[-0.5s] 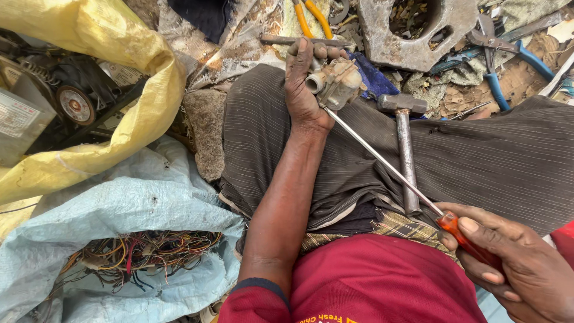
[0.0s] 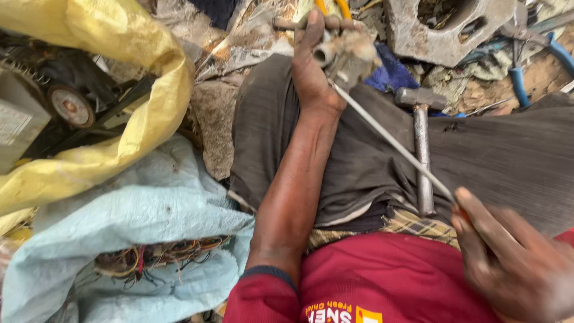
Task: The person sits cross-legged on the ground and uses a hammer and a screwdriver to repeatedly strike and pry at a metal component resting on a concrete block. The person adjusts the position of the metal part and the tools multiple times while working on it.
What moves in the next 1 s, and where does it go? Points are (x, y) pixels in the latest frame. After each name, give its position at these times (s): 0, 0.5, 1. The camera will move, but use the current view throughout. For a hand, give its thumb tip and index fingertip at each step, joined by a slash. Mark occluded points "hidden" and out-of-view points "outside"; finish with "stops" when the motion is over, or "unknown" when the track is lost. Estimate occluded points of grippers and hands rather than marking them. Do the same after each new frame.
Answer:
orange-handled screwdriver: (423, 170) (425, 181) (435, 158)
dirty metal valve component: (348, 59) (347, 72) (355, 52)
left hand: (314, 20)/(324, 23) (306, 32)/(318, 38) (317, 12)/(328, 7)
right hand: (461, 219)/(465, 187) (490, 218)/(466, 214) (473, 213)/(484, 179)

